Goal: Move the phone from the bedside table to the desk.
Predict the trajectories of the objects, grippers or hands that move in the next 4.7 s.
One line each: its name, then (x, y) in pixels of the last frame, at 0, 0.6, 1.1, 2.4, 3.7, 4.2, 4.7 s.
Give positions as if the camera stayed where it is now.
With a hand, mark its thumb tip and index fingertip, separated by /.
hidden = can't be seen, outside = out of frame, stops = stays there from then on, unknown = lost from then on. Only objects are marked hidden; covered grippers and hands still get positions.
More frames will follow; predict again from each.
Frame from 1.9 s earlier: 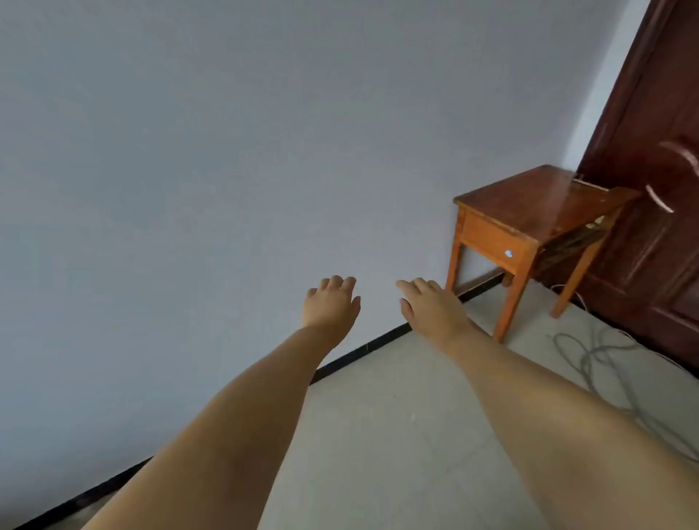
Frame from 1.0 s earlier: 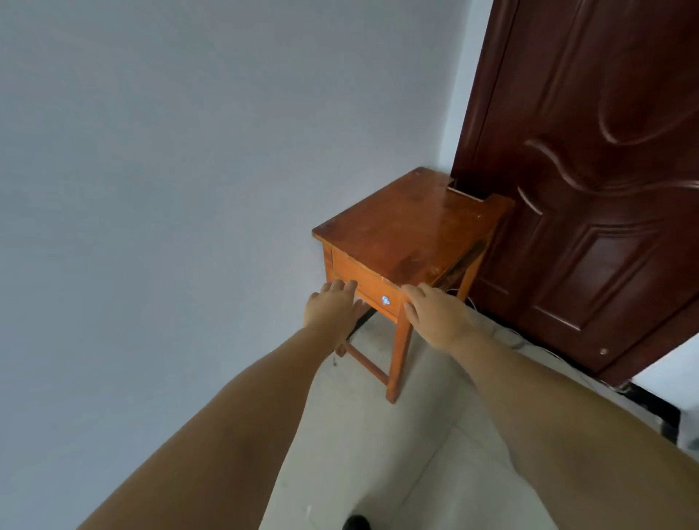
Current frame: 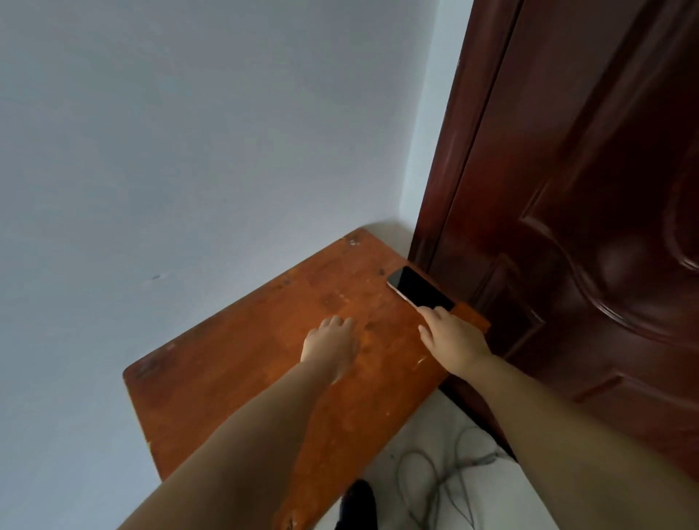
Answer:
black smartphone: (419, 291) (414, 291) (419, 275) outside hidden hidden hidden
left hand: (358, 336)/(353, 321) (380, 297)/(366, 280) (382, 298)/(369, 281) unknown
right hand: (419, 323)/(418, 304) (403, 305)/(433, 278) (412, 291)/(436, 271) outside unknown

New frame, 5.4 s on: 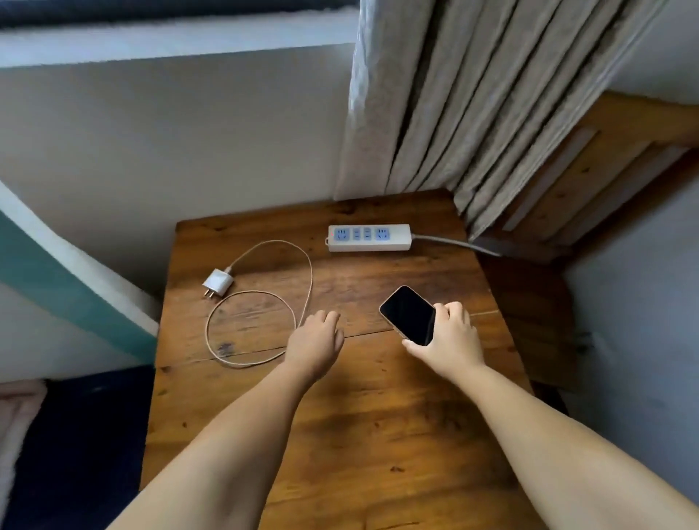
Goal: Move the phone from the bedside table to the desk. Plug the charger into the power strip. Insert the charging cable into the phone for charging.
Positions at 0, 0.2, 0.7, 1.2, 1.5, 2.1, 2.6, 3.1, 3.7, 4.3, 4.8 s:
black smartphone: (413, 317) (408, 315) (404, 314) (414, 325) (414, 325) (414, 325) (414, 325) (414, 325) (414, 325) (414, 325) (393, 323)
white charger plug: (218, 283) (218, 283) (218, 283) (218, 283) (218, 283) (293, 234) (376, 226) (366, 227) stops
white charging cable: (273, 297) (273, 297) (273, 297) (273, 297) (289, 314) (294, 307) (348, 287) (353, 289) (344, 258) (406, 261) (397, 260)
left hand: (339, 326)/(335, 316) (348, 322)/(344, 302) (349, 328)/(343, 302) (301, 360)/(286, 350) (264, 346)/(262, 353) (284, 327)/(285, 325) (328, 305)/(330, 309) (334, 303)/(335, 306) (344, 301)/(346, 305) (395, 347)/(390, 334) (390, 322)/(394, 325)
right hand: (402, 338)/(434, 310) (398, 332)/(429, 309) (395, 332)/(424, 305) (317, 271)/(316, 259) (235, 278)/(219, 260) (294, 242)/(298, 223) (380, 233)/(376, 216) (366, 232)/(366, 227) (344, 279)/(329, 274) (425, 303)/(427, 309) (409, 289)/(407, 292)

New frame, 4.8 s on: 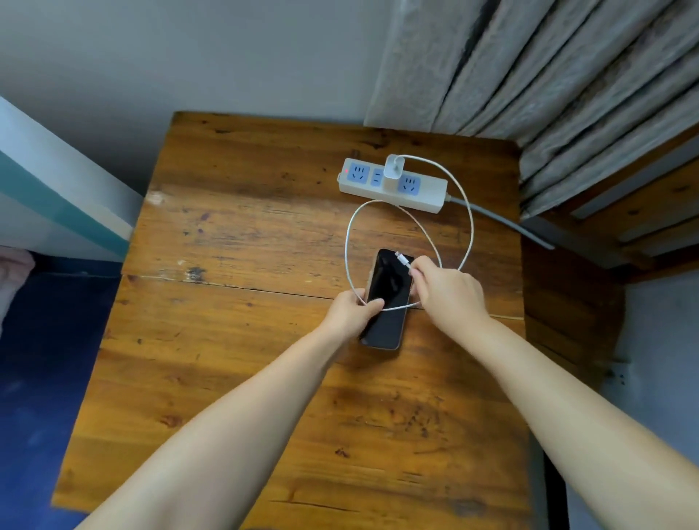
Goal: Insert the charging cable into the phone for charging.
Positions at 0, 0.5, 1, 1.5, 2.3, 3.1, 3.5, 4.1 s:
black smartphone: (387, 299) (264, 281) (246, 244) (243, 225) (256, 246) (227, 255) (192, 280) (199, 285)
white charging cable: (417, 223) (391, 229) (343, 270) (335, 272) (376, 294) (358, 303) (311, 280) (309, 279)
left hand: (382, 299)/(386, 302) (262, 287)/(262, 282) (241, 251)/(247, 241) (238, 239)/(241, 221) (218, 244)/(250, 236) (186, 255)/(209, 246) (108, 244)/(151, 252) (126, 241)/(166, 258)
right hand: (416, 267)/(414, 269) (346, 257)/(338, 269) (276, 286)/(262, 297) (269, 286)/(254, 297) (288, 265)/(269, 261) (257, 272)/(242, 267) (220, 285)/(213, 284) (223, 280)/(213, 279)

